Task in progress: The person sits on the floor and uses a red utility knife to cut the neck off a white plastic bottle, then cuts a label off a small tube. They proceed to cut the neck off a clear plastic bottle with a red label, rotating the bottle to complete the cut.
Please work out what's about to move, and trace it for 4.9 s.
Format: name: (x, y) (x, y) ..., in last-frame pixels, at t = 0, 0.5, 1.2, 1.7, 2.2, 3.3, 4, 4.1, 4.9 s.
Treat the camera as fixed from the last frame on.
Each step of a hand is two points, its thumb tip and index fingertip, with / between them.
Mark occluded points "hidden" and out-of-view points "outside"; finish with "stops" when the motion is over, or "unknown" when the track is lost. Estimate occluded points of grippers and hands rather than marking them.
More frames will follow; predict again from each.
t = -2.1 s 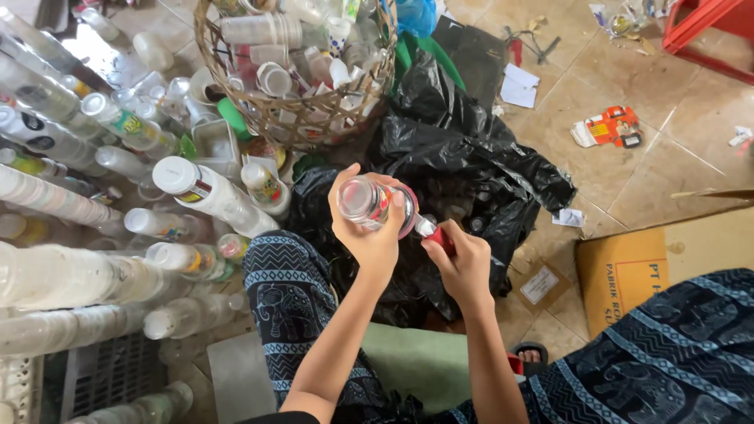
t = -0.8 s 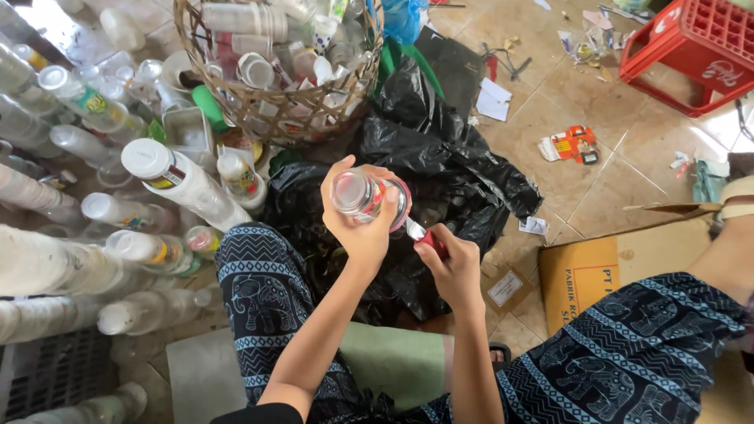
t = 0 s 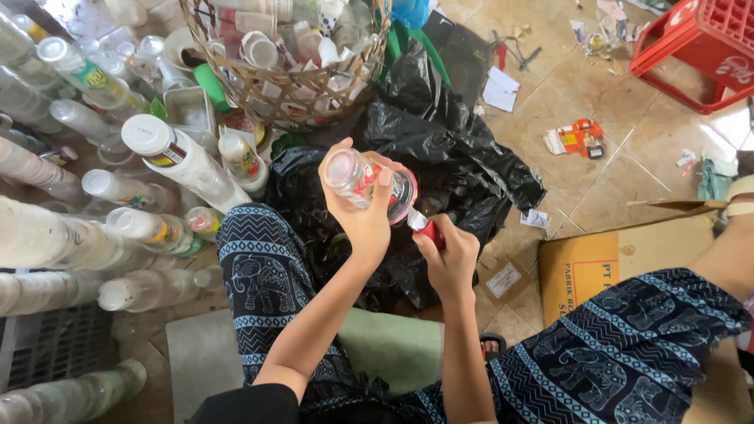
clear plastic cup with red label: (368, 184) (380, 188) (380, 188) (373, 178) (380, 179) (385, 197) (369, 200) (370, 200) (372, 179)
left hand: (393, 173)/(351, 145) (405, 181)/(362, 152) (402, 181)/(369, 148) (397, 174)/(366, 141) (404, 174)/(377, 146) (412, 196)/(383, 164) (398, 202)/(372, 162) (406, 199)/(374, 159) (378, 200)/(360, 148)
right hand: (414, 234)/(425, 229) (423, 233)/(433, 229) (424, 225)/(425, 228) (411, 224)/(420, 222) (415, 224)/(425, 222) (424, 234)/(430, 235) (418, 242)/(426, 240) (416, 243)/(423, 239) (400, 245)/(410, 231)

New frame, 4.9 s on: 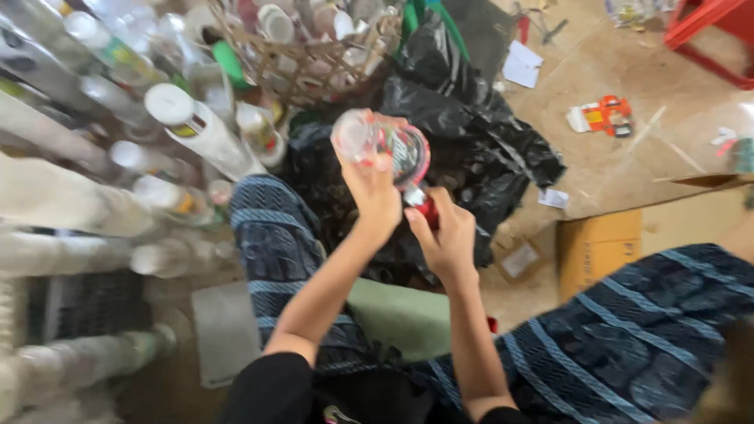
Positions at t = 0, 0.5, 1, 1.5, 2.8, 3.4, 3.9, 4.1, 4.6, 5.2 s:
clear plastic cup with red label: (378, 145) (382, 161) (381, 163) (378, 169) (386, 172) (392, 184) (389, 172) (398, 152) (386, 169) (382, 186)
red utility knife: (424, 208) (428, 214) (428, 216) (424, 215) (427, 216) (427, 247) (440, 228) (442, 220) (441, 219) (440, 233)
left hand: (384, 164)/(366, 116) (384, 165)/(364, 136) (376, 164)/(368, 142) (404, 157)/(370, 146) (395, 158)/(379, 147) (416, 174)/(386, 149) (406, 158)/(369, 121) (409, 162)/(373, 109) (412, 169)/(350, 132) (405, 175)/(347, 146)
right hand: (407, 216)/(418, 203) (410, 210)/(423, 214) (406, 213)/(421, 219) (411, 215)/(413, 220) (418, 216)/(416, 226) (437, 212)/(418, 218) (443, 226)/(432, 237) (430, 224)/(432, 231) (422, 226)/(435, 218) (421, 242)/(434, 225)

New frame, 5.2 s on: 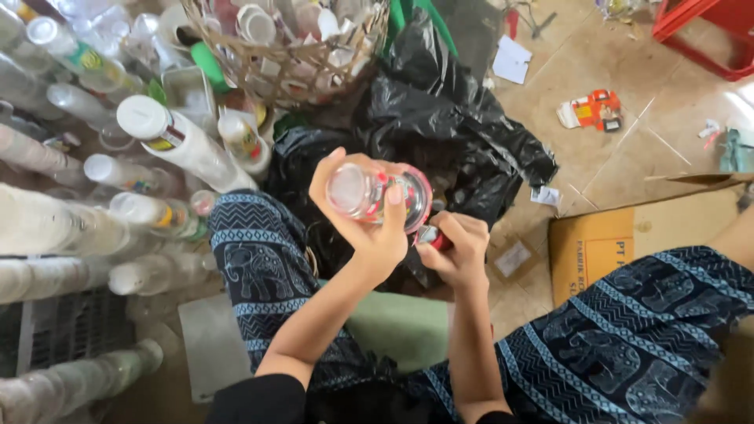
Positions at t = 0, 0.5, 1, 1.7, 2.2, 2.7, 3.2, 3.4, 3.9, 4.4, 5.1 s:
clear plastic cup with red label: (373, 194) (379, 191) (377, 195) (387, 197) (393, 204) (392, 203) (392, 196) (398, 193) (376, 194) (379, 200) (381, 187)
red utility knife: (435, 238) (437, 234) (434, 233) (450, 227) (456, 224) (455, 229) (448, 230) (448, 233) (432, 238) (436, 236) (439, 230)
left hand: (398, 183)/(336, 151) (404, 184)/(341, 150) (409, 186)/(342, 163) (417, 190)/(361, 158) (419, 198)/(367, 158) (415, 201)/(368, 156) (412, 200)/(362, 135) (427, 221)/(361, 133) (391, 192)/(361, 154) (397, 193)/(356, 163) (399, 185)/(366, 154)
right hand: (415, 248)/(429, 228) (412, 245)/(430, 226) (413, 245)/(431, 228) (432, 229)/(443, 226) (438, 231)/(450, 236) (438, 234)/(448, 239) (429, 235)/(441, 234) (430, 236)/(438, 230) (410, 244)/(422, 232) (415, 237)/(426, 237) (421, 236)/(436, 235)

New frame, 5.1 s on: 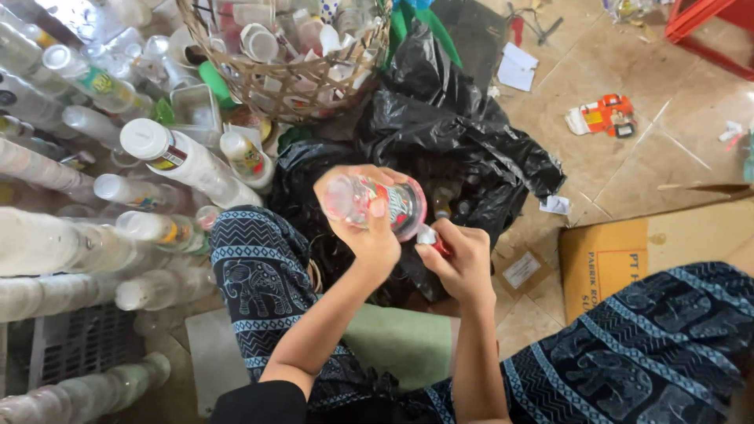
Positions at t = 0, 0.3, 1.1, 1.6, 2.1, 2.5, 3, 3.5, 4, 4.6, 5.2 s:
red utility knife: (435, 241) (436, 243) (435, 241) (434, 244) (442, 243) (444, 245) (446, 238) (452, 242) (440, 238) (443, 239) (447, 239)
right hand: (416, 248)/(432, 246) (416, 247)/(431, 247) (417, 243)/(427, 243) (413, 245)/(424, 246) (424, 245)/(438, 248) (423, 252)/(438, 247) (429, 249)/(443, 209) (435, 252)/(449, 206) (418, 252)/(438, 209) (425, 253)/(438, 211) (434, 247)/(451, 207)

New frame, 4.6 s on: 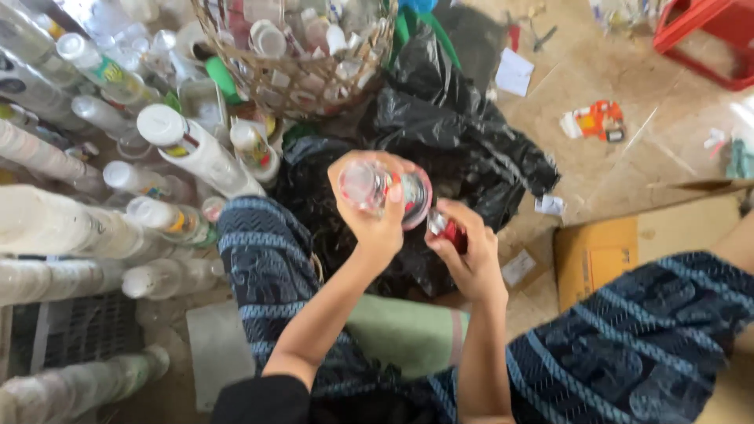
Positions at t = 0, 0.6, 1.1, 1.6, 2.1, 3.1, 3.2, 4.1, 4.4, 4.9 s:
clear plastic cup with red label: (382, 190) (381, 191) (382, 191) (378, 192) (381, 195) (372, 196) (373, 196) (338, 196) (318, 193) (341, 162)
red utility knife: (447, 228) (450, 229) (442, 232) (443, 230) (453, 229) (483, 221) (462, 233) (430, 233) (423, 237) (411, 212)
left hand: (404, 185)/(375, 160) (404, 184)/(371, 160) (403, 186)/(373, 159) (401, 189)/(369, 158) (404, 195)/(373, 159) (394, 198)/(363, 162) (395, 201)/(364, 162) (351, 194)/(321, 152) (325, 176)/(300, 147) (358, 156)/(332, 129)
right hand: (429, 241)/(442, 202) (437, 237)/(454, 198) (429, 242)/(439, 200) (433, 234)/(436, 200) (438, 235)/(443, 201) (474, 224)/(475, 197) (447, 238)/(457, 199) (409, 237)/(424, 171) (406, 243)/(418, 176) (401, 220)/(400, 208)

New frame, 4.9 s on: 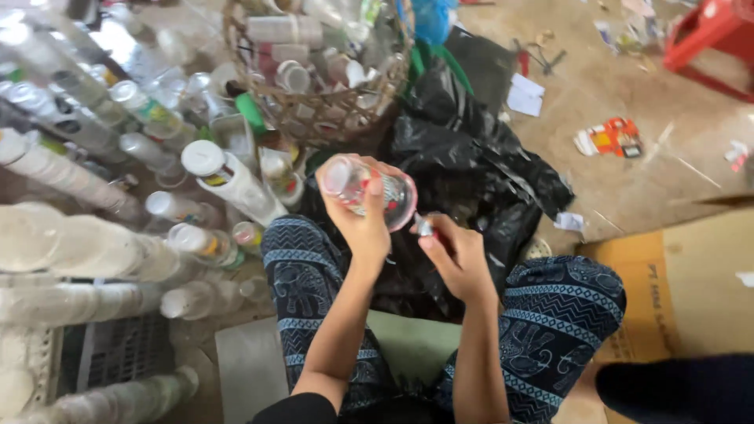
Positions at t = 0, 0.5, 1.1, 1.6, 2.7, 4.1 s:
clear plastic cup with red label: (366, 190) (398, 191) (399, 199) (377, 207) (397, 207) (382, 198)
red utility knife: (430, 233) (461, 259) (452, 249) (440, 254) (452, 252) (415, 259)
left hand: (382, 184)/(357, 161) (421, 182)/(395, 159) (421, 196)/(393, 165) (413, 196)/(369, 180) (428, 196)/(392, 182) (398, 191)/(376, 182)
right hand: (421, 241)/(419, 230) (464, 243)/(446, 254) (443, 248)/(444, 264) (425, 256)/(431, 272) (441, 250)/(442, 263) (442, 226)/(423, 243)

